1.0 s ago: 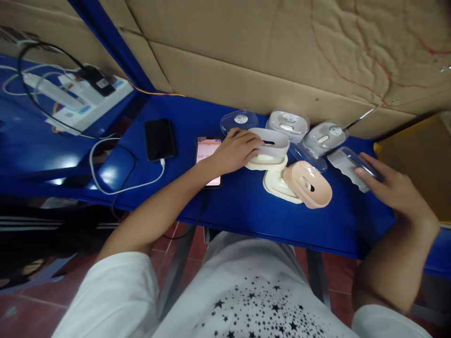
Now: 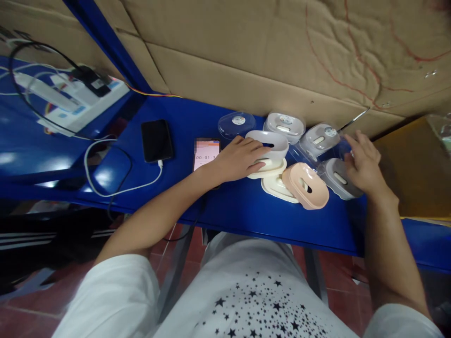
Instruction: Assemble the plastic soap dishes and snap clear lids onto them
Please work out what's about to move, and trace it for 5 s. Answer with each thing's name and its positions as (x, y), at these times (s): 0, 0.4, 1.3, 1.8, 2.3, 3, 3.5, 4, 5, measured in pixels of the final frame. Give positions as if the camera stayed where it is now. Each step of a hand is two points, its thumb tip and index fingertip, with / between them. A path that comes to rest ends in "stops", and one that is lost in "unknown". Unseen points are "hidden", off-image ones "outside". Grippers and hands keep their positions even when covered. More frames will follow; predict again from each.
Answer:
pink soap dish tray: (306, 185) (306, 185) (306, 185) (306, 185) (306, 185) (306, 185) (306, 185) (306, 185) (316, 186)
gray soap dish tray: (267, 146) (268, 145) (267, 145) (266, 144) (265, 144) (264, 144) (271, 145) (269, 148) (286, 131)
gray soap dish tray: (284, 130) (284, 130) (284, 130) (284, 130) (285, 130) (286, 132) (293, 134) (338, 136) (339, 159)
gray soap dish tray: (319, 142) (326, 150) (321, 149) (356, 142) (372, 171) stops
cream soap dish base: (268, 168) (265, 168) (265, 168) (266, 167) (266, 168) (264, 168) (267, 169) (259, 173) (255, 192)
clear plastic lid: (285, 123) (285, 123) (285, 123) (285, 123) (287, 123) (288, 125) (297, 122) (296, 113) (296, 113)
clear plastic lid: (322, 137) (332, 145) (346, 133) stops
left hand: (262, 162)/(268, 151) (259, 163)/(268, 151) (259, 162)/(268, 151) (259, 163)/(268, 151) (257, 161)/(266, 150) (255, 160)/(262, 150) (259, 164)/(273, 152) (264, 166)/(271, 157) (250, 222)/(261, 216)
right hand: (343, 155)/(343, 136) (330, 158)/(336, 146) (318, 161)/(314, 151) (360, 146)/(361, 138) (295, 141)/(296, 122) (285, 143)/(282, 131) (301, 134)/(297, 133) (362, 133)/(359, 125) (314, 216)/(315, 197)

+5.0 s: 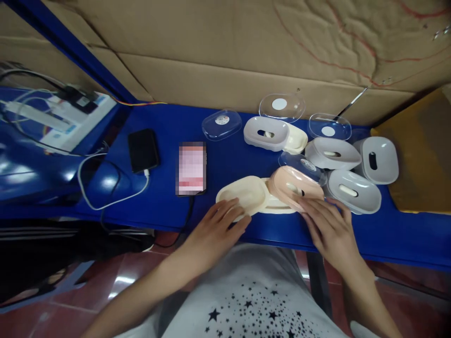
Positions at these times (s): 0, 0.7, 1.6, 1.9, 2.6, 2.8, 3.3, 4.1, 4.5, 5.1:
pink soap dish tray: (296, 188) (286, 172) (286, 172) (285, 173) (270, 214) (266, 212) (266, 220) (263, 228) (257, 231) (271, 227)
gray soap dish tray: (352, 192) (352, 192) (352, 192) (352, 192) (352, 192) (352, 192) (352, 192) (352, 192) (352, 192) (358, 211)
cream soap dish base: (277, 200) (281, 210) (273, 214) (274, 208) (269, 225) (268, 226) (266, 228) hidden hidden hidden
cream soap dish base: (242, 195) (238, 194) (235, 177) stops
clear plastic lid: (302, 167) (302, 167) (302, 167) (302, 167) (302, 167) (302, 167) (285, 173) (264, 228) (258, 228) (272, 225)
left hand: (238, 227)/(249, 219) (221, 222)/(239, 215) (234, 206)/(248, 196) (259, 231)/(261, 219) (253, 227)/(262, 203) (254, 226)/(261, 205) (249, 228)/(256, 205) (250, 227)/(239, 189) (252, 229)/(245, 195) (252, 229)/(263, 207)
right hand: (307, 217)/(302, 198) (285, 229)/(278, 210) (299, 220)/(288, 204) (287, 191)/(285, 174) (274, 233)/(258, 217) (271, 234)/(257, 212) (282, 187)/(279, 167) (267, 234)/(260, 209) (257, 234)/(251, 207) (356, 201)/(354, 176)

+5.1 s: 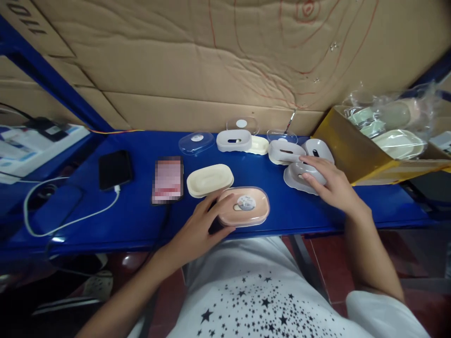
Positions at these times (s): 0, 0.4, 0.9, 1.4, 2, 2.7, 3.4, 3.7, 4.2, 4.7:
pink soap dish tray: (243, 207) (241, 213) (240, 210) (235, 213) (236, 206) (238, 180) (225, 188) stops
gray soap dish tray: (234, 141) (234, 141) (234, 141) (234, 141) (234, 141) (234, 141) (219, 140) (219, 179) (218, 205) (222, 208)
gray soap dish tray: (303, 177) (296, 183) stops
cream soap dish base: (210, 180) (210, 180) (210, 180) (210, 180) (210, 180) (211, 193) (221, 202) (216, 210) hidden hidden
clear plastic lid: (244, 204) (239, 209) (237, 206) (231, 213) (234, 203) (239, 176) (230, 182) stops
clear plastic lid: (242, 125) (242, 125) (247, 140) (247, 201) (256, 168) (246, 155) stops
left hand: (230, 223)/(236, 195) (231, 229)/(237, 200) (235, 229)/(227, 189) (236, 232)/(221, 185) (237, 220)/(232, 191) (218, 215)/(227, 203) (222, 218)/(211, 186) (219, 224)/(184, 186) (220, 229)/(209, 193) (218, 232)/(212, 195)
right hand: (304, 175)/(297, 158) (262, 126)/(259, 116) (258, 144)/(252, 140) (254, 218)/(238, 197) (263, 177)/(253, 166) (252, 186)/(249, 171) (224, 146)/(219, 145) (231, 193)/(212, 193) (224, 222)/(212, 219) (205, 152)/(190, 140)

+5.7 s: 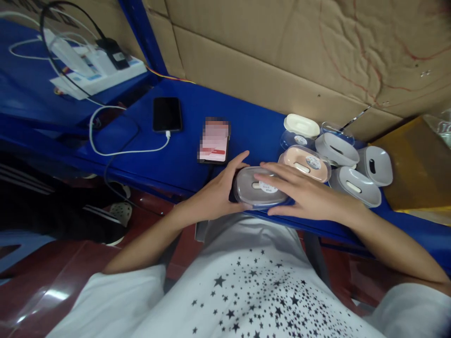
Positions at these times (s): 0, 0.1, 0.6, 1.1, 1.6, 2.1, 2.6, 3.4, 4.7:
pink soap dish tray: (305, 165) (305, 165) (305, 165) (305, 165) (281, 170) (256, 135) stops
gray soap dish tray: (260, 188) (261, 186) (260, 165) (265, 116) stops
gray soap dish tray: (337, 150) (337, 150) (337, 150) (337, 150) (337, 150) (337, 150) (337, 150) (291, 166) (287, 207)
clear plastic lid: (261, 184) (261, 183) (260, 161) (267, 110) stops
clear plastic lid: (308, 161) (308, 161) (308, 161) (308, 161) (282, 165) (257, 128) stops
clear plastic lid: (297, 142) (297, 142) (297, 142) (297, 142) (297, 142) (303, 147) (274, 159) stops
left hand: (254, 210)/(248, 151) (253, 210)/(249, 152) (252, 194)/(248, 149) (251, 195)/(260, 169) (252, 199)/(259, 181) (253, 199)/(260, 179) (252, 199)/(259, 182) (255, 206)/(268, 186) (265, 222)/(283, 204)
right hand: (271, 214)/(253, 180) (268, 207)/(254, 173) (262, 180)/(258, 150) (288, 133)/(287, 119) (282, 184)/(271, 163) (299, 176)/(293, 162) (319, 169)/(306, 156) (294, 182)/(281, 168) (296, 240)/(288, 218)

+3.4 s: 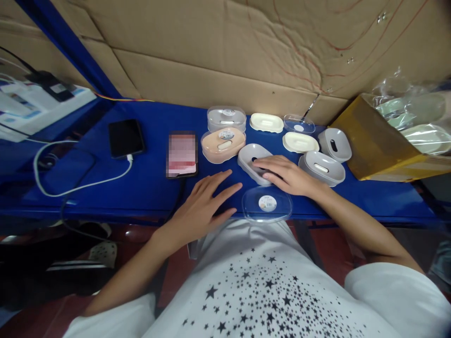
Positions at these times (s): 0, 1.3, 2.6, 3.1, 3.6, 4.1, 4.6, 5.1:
gray soap dish tray: (256, 162) (260, 202) (250, 180) (248, 187) (249, 192) (248, 190) (243, 185) (243, 185)
cream soap dish base: (300, 143) (300, 143) (250, 213) (247, 204) hidden hidden hidden hidden
clear plastic lid: (267, 204) (267, 204) (267, 204) (267, 204) (267, 204) (238, 160) (257, 155) (262, 158)
left hand: (233, 208)/(241, 186) (245, 221)/(255, 199) (239, 204)/(240, 187) (241, 209)/(238, 197) (246, 214)/(243, 204) (245, 215)/(243, 205) (197, 176)/(175, 147) (238, 211)/(233, 173)
right hand: (264, 177)/(250, 166) (276, 230)/(263, 212) (257, 215)/(241, 206) (280, 205)/(291, 184) (266, 208)/(259, 189) (265, 174)/(249, 161) (268, 177)/(262, 158) (267, 176)/(264, 151)

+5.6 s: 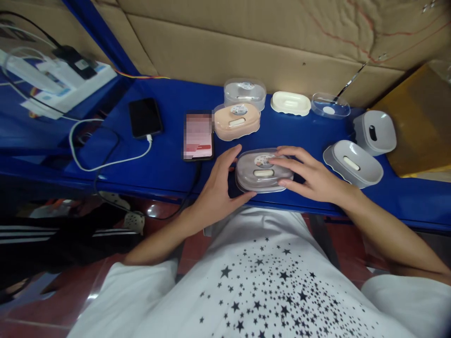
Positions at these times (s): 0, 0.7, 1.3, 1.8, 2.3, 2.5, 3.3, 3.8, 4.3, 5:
gray soap dish tray: (264, 173) (263, 173) (308, 139) (333, 127) stops
gray soap dish tray: (354, 163) (354, 163) (354, 163) (354, 163) (354, 163) (354, 163) (318, 156) (316, 154) (321, 143) (285, 179)
cream soap dish base: (290, 103) (290, 103) (290, 103) (286, 107) (278, 123) (271, 157) (262, 173) (265, 177) (276, 189) (271, 200)
cream soap dish base: hidden hidden hidden hidden hidden hidden hidden hidden (307, 147) (305, 159)
clear plastic lid: (264, 166) (263, 168) (310, 133) (334, 120) stops
left hand: (257, 194)/(241, 146) (257, 193)/(249, 151) (252, 189)/(249, 152) (251, 188)/(253, 159) (251, 189)/(257, 163) (252, 191)/(260, 167) (246, 194)/(259, 192) (245, 193)/(254, 181) (258, 199)/(260, 186) (261, 200)/(253, 188)
right hand: (280, 185)/(266, 162) (276, 192)/(266, 168) (316, 152)/(317, 137) (276, 134)/(275, 115) (273, 138)/(273, 123) (275, 176)/(266, 152) (313, 170)/(303, 159) (312, 170)/(306, 155) (324, 159)/(322, 144) (286, 199)/(274, 186)

